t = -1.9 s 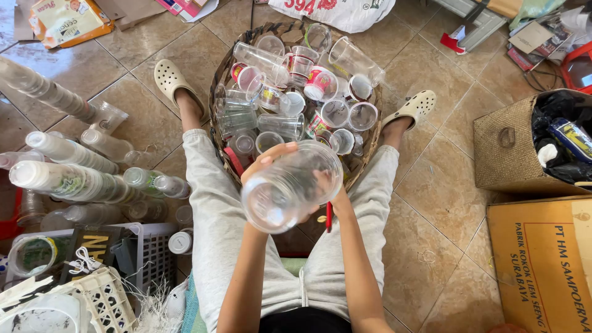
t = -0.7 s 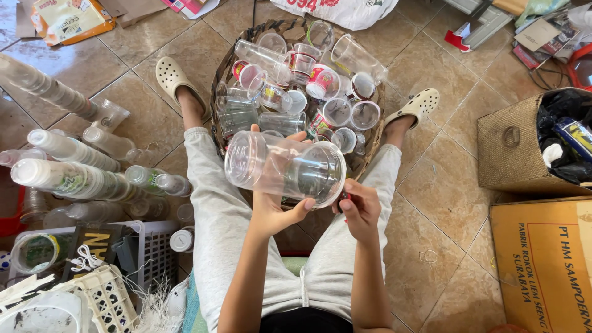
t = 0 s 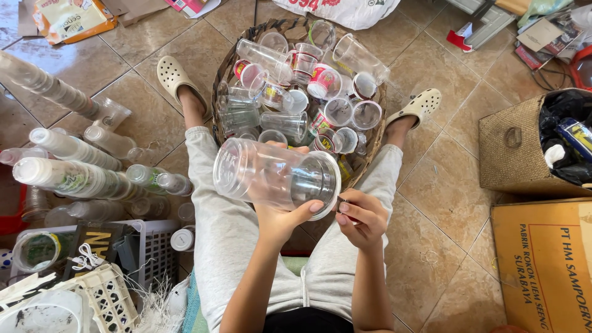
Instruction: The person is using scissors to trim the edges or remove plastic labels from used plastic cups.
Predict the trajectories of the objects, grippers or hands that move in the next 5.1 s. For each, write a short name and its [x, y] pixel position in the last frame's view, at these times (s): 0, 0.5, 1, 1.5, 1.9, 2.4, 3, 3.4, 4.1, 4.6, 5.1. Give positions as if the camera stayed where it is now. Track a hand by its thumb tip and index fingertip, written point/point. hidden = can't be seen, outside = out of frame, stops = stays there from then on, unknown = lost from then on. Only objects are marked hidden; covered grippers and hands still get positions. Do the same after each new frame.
large clear plastic cup: [277, 177] [268, 179] [265, 182] [269, 185] [269, 183] [282, 172] [282, 177] [283, 181] [288, 180] [297, 169] [291, 172]
left hand: [327, 206]/[275, 145] [312, 201]/[245, 149] [307, 199]/[247, 159] [323, 187]/[253, 160] [318, 185]/[256, 159] [304, 180]/[273, 151] [316, 187]/[269, 151] [321, 192]/[267, 155] [313, 193]/[276, 153] [304, 180]/[304, 155] [302, 181]/[288, 153]
right hand: [336, 216]/[339, 209] [330, 213]/[330, 209] [329, 214]/[326, 208] [329, 213]/[326, 206] [331, 214]/[335, 201] [328, 215]/[342, 194] [329, 215]/[341, 189] [329, 216]/[341, 190] [333, 222]/[340, 193] [327, 217]/[339, 188] [329, 210]/[329, 192]

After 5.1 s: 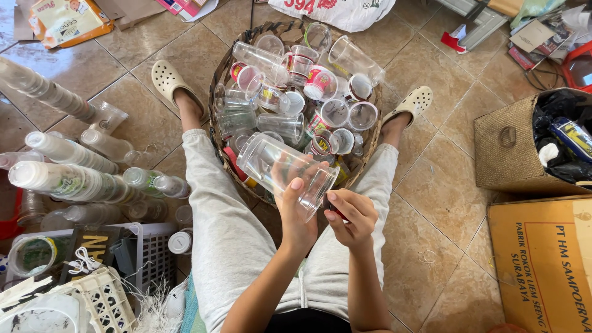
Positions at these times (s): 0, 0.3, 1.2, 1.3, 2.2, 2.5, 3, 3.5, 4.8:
large clear plastic cup: [288, 172] [283, 171] [270, 176] [263, 172] [261, 185] [267, 189] [281, 202] [285, 205] [278, 201]
red-handled cutter knife: [337, 211] [334, 205] [360, 201] [353, 203] [336, 190] [335, 211] [348, 208] [351, 215] [339, 216]
left hand: [298, 181]/[284, 154] [296, 182]/[277, 153] [300, 193]/[259, 145] [292, 187]/[248, 140] [308, 189]/[255, 150] [315, 196]/[278, 160] [319, 216]/[265, 170] [325, 225]/[267, 164] [318, 220]/[262, 162]
right hand: [325, 210]/[326, 192] [330, 205]/[328, 187] [359, 203]/[352, 181] [349, 192]/[336, 174] [339, 171]/[330, 151] [337, 217]/[337, 193] [348, 215]/[347, 190] [357, 220]/[353, 192] [344, 210]/[339, 184]

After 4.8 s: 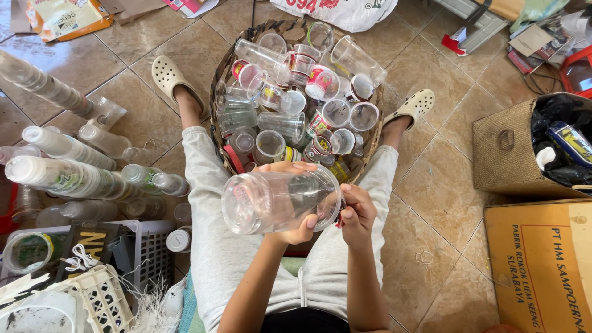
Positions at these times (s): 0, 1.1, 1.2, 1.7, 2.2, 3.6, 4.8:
large clear plastic cup: [281, 200] [286, 183] [285, 181] [284, 174] [278, 178] [307, 163] [295, 165]
red-handled cutter knife: [340, 216] [339, 208] [338, 205] [329, 194] [325, 187] [360, 204] [358, 203]
left hand: [321, 219]/[265, 160] [296, 204]/[278, 150] [297, 202]/[279, 152] [289, 188]/[286, 154] [287, 189]/[275, 153] [300, 168]/[317, 147] [292, 183]/[303, 145]
right hand: [346, 210]/[341, 183] [343, 216]/[345, 192] [340, 213]/[344, 191] [331, 200]/[342, 173] [325, 194]/[324, 175] [355, 183]/[354, 182] [352, 189]/[350, 191]

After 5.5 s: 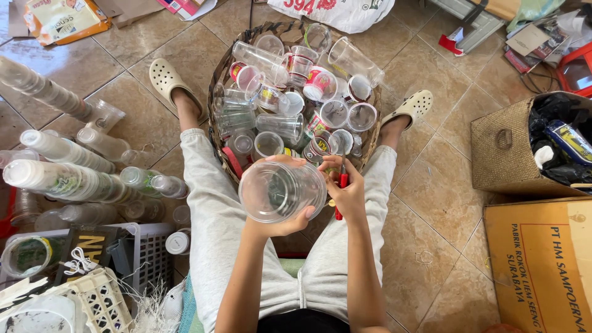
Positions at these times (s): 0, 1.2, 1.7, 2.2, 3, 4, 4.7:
large clear plastic cup: [282, 191] [299, 200] [288, 182] [273, 165] [287, 200] [295, 207] [302, 207]
red-handled cutter knife: [341, 190] [354, 207] [357, 207] [362, 201] [355, 210] stops
left hand: [315, 212]/[278, 161] [324, 226]/[301, 171] [308, 210]/[287, 146] [276, 188]/[277, 137] [318, 235]/[297, 165] [322, 239]/[307, 175] [321, 240]/[310, 176]
right hand: [320, 172]/[325, 161] [337, 196]/[348, 176] [342, 199]/[357, 182] [345, 187]/[362, 175] [337, 202]/[348, 183] [338, 207]/[344, 186] [337, 203]/[342, 178]

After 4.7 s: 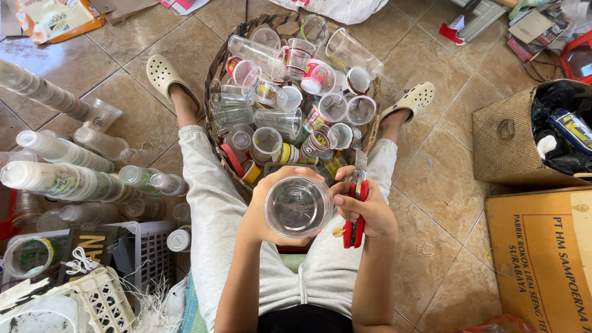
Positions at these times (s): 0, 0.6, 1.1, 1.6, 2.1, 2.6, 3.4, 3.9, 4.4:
large clear plastic cup: [299, 205] [305, 203] [295, 187] [272, 164] [277, 157] [294, 152] [285, 162] [295, 163] [291, 161]
red-handled cutter knife: [356, 205] [352, 203] [348, 202] [336, 196] [326, 204] [325, 201] [323, 202] [336, 188] [312, 193]
left hand: [319, 238]/[306, 175] [322, 234]/[314, 175] [323, 220]/[311, 162] [267, 196]/[272, 135] [276, 187]/[263, 126] [312, 190]/[285, 140] [310, 192]/[275, 145] [312, 197]/[291, 149] [303, 187]/[286, 148]
right hand: [336, 200]/[340, 175] [334, 203]/[335, 177] [330, 194]/[336, 170] [333, 201]/[335, 168] [323, 210]/[318, 188] [317, 208]/[316, 195] [314, 208]/[312, 196] [329, 195]/[330, 183] [309, 198]/[308, 188]

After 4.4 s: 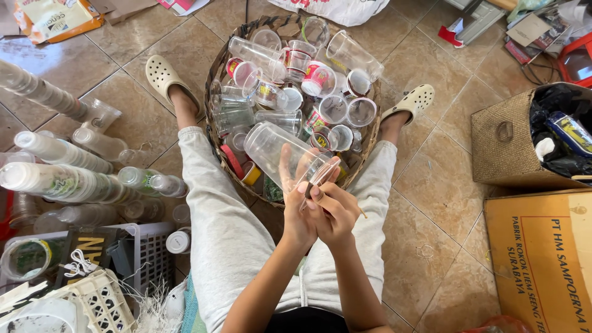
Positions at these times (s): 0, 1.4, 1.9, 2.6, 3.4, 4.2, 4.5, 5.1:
large clear plastic cup: [290, 160] [283, 166] [273, 178] [291, 189] [261, 172] [290, 190] [299, 197] [304, 193]
red-handled cutter knife: [311, 192] [337, 183] [346, 197] [349, 200] [348, 195] [342, 208] [347, 204] [352, 206]
left hand: [302, 186]/[285, 147] [309, 195]/[280, 150] [325, 207]/[297, 157] [326, 202]/[291, 151] [311, 203]/[248, 148] [326, 209]/[298, 156] [329, 216]/[280, 162] [332, 218]/[302, 157]
right hand: [308, 197]/[307, 188] [332, 180]/[327, 169] [339, 192]/[356, 158] [342, 183]/[362, 155] [335, 166]/[335, 162] [343, 176]/[330, 176] [342, 182]/[336, 180] [344, 187]/[337, 185]

